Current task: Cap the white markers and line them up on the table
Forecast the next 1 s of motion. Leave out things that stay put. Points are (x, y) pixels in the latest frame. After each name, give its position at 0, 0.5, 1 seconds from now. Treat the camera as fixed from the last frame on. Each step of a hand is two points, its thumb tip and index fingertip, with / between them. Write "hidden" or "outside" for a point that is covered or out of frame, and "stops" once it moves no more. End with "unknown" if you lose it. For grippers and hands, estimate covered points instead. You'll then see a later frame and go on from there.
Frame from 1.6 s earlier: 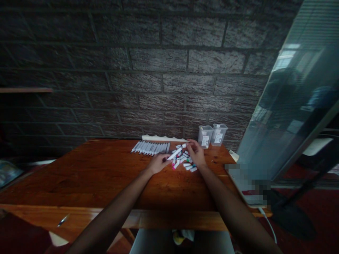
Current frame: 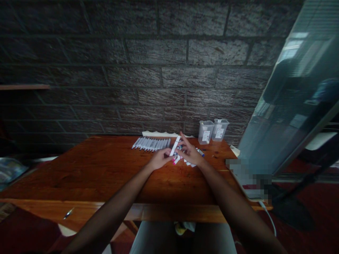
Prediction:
right hand: (177, 152)/(182, 132) (176, 153)/(175, 142) (176, 155)/(174, 147)

